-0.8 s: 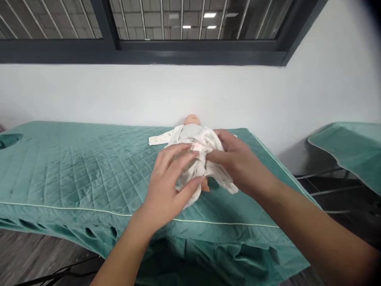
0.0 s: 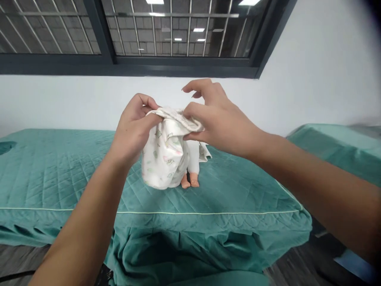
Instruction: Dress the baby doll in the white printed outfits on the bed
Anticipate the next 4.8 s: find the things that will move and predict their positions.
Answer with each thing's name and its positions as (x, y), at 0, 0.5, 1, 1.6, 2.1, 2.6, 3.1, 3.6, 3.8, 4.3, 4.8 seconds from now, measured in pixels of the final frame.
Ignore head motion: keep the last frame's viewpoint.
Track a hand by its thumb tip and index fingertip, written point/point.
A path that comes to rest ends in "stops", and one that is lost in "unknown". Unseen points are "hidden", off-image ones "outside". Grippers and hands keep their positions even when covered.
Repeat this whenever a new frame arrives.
white printed baby pants: (167, 149) (182, 158) (169, 148) (181, 160) (179, 160) (173, 153) (190, 161) (193, 156) (195, 156) (187, 163) (183, 163)
left hand: (164, 116)/(158, 109) (187, 134)/(184, 132) (166, 106)/(171, 118) (191, 133)/(189, 128) unknown
right hand: (180, 139)/(183, 123) (174, 106)/(192, 123) (180, 120)/(188, 129) (180, 122)/(192, 129) (184, 138)/(191, 139) (189, 153)/(190, 148) (200, 119)/(193, 128) (198, 125)/(189, 142) (201, 125)/(189, 133) (196, 136)/(192, 138) (186, 158)/(183, 161)

